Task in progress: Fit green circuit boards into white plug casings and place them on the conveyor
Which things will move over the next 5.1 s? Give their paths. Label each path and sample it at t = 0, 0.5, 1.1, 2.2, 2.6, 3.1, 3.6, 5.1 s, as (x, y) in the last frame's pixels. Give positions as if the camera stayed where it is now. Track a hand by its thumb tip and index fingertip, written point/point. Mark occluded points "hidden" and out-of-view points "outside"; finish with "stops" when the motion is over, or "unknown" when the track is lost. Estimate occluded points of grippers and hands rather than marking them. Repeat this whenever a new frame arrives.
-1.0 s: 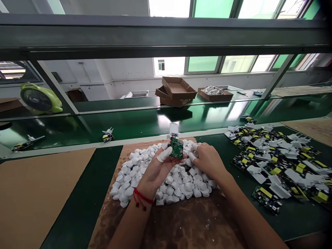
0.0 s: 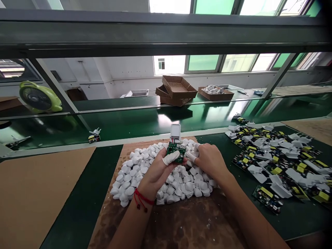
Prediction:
green circuit board with white plug casing: (176, 148) (176, 148) (178, 149) (175, 145) (176, 145) (176, 146) (177, 147) (162, 140)
left hand: (182, 151)/(180, 146) (179, 149)/(180, 146) (177, 147)/(182, 142) (171, 143)/(177, 137) (171, 144)/(177, 138) (171, 144)/(177, 139) (171, 144)/(179, 142) (162, 140)/(164, 140)
right hand: (200, 157)/(199, 158) (201, 157)/(198, 158) (198, 155)/(192, 156) (195, 153)/(186, 150) (190, 155)/(195, 163) (205, 153)/(201, 157) (200, 150)/(195, 150) (170, 176)/(171, 168)

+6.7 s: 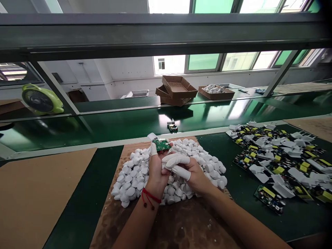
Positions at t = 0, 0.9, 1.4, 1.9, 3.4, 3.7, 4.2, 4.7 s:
green circuit board with white plug casing: (160, 144) (162, 145) (164, 144) (173, 146) (177, 149) (176, 149) (178, 151) (182, 156)
small white plastic cap: hidden hidden (167, 155) hidden (184, 160) (185, 158) (186, 160) (192, 164)
left hand: (157, 140)/(172, 140) (158, 141)/(165, 134) (159, 141)/(167, 139) (169, 141)/(176, 143) (182, 160)/(187, 148) (184, 164)/(191, 153) (187, 167)/(194, 154) (196, 179)/(198, 153)
right hand: (171, 168)/(167, 169) (172, 163)/(166, 158) (178, 155)/(176, 147) (186, 155)/(185, 143) (187, 161)/(174, 139) (186, 160)/(180, 140) (187, 161)/(177, 138) (191, 164)/(187, 146)

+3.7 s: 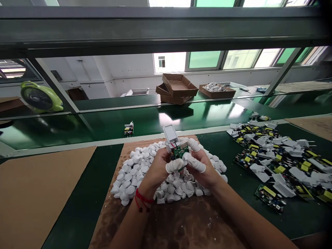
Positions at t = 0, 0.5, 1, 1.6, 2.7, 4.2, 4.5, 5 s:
green circuit board with white plug casing: (177, 148) (178, 149) (183, 154) (179, 153) (177, 156) (175, 153) (176, 155) (179, 157)
small white plastic cap: (185, 157) (187, 159) (193, 163) (190, 160) (189, 161) (185, 157) (186, 158) (190, 160)
left hand: (185, 163)/(192, 152) (188, 166)/(194, 153) (196, 178)/(199, 152) (197, 168)/(196, 150) (196, 174)/(194, 147) (195, 168)/(190, 145) (199, 173)/(193, 146) (201, 176)/(195, 149)
right hand: (186, 159)/(181, 139) (187, 160)/(178, 137) (192, 163)/(187, 144) (187, 153)/(180, 140) (187, 156)/(177, 137) (183, 163)/(176, 134) (182, 163)/(174, 136) (186, 158)/(177, 136)

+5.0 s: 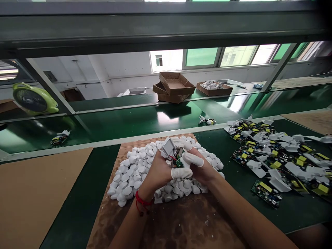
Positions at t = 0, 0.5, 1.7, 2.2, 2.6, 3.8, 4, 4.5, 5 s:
green circuit board with white plug casing: (174, 156) (166, 151) (184, 164) (180, 158) (180, 160) (179, 151) (182, 152) (175, 147) (184, 147)
small white plastic cap: (185, 159) (174, 150) hidden hidden hidden hidden hidden hidden (180, 158)
left hand: (196, 175)/(191, 148) (166, 148)/(169, 136) (193, 180)/(192, 153) (186, 171)/(179, 134) (189, 174)/(182, 135) (185, 159)/(186, 140) (184, 160)/(186, 141) (176, 153)/(179, 141) (176, 150)/(186, 142)
right hand: (182, 157)/(173, 136) (177, 149)/(173, 145) (188, 141)/(188, 136) (187, 152)/(182, 146) (181, 157)/(179, 156) (183, 156)/(180, 162) (186, 155)/(178, 160) (175, 160)/(168, 151) (183, 154)/(175, 149)

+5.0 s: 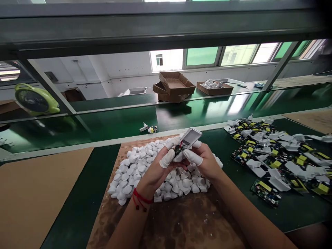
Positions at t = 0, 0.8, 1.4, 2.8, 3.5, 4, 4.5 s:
green circuit board with white plug casing: (183, 146) (182, 161) (184, 171) (179, 153) (180, 156) (180, 161) (181, 161)
left hand: (175, 149)/(185, 141) (181, 171)/(182, 134) (177, 181)/(184, 136) (186, 166)/(170, 128) (184, 166)/(171, 130) (179, 175)/(178, 131) (181, 175)/(181, 132)
right hand: (181, 153)/(175, 148) (189, 164)/(179, 159) (185, 168)/(180, 167) (178, 149)/(176, 147) (184, 147)/(180, 149) (188, 151)/(177, 150) (183, 156)/(176, 156)

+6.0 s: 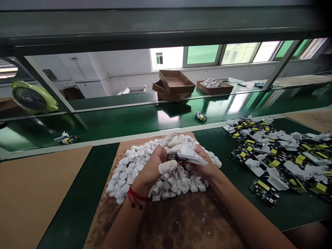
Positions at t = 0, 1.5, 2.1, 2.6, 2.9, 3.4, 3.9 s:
green circuit board with white plug casing: (181, 156) (111, 132) stops
green circuit board with white plug casing: hidden hidden hidden (218, 140) (216, 143) (213, 132) (183, 141)
left hand: (181, 164)/(178, 130) (152, 135)/(154, 129) (157, 137)/(158, 132) (157, 137)/(158, 131) (158, 137)/(160, 133) (165, 142)/(166, 136) (178, 147)/(185, 148)
right hand: (182, 152)/(174, 156) (188, 135)/(180, 139) (211, 144)/(212, 140) (218, 144)/(216, 136) (220, 147)/(213, 139) (209, 135)/(214, 128) (186, 146)/(190, 141)

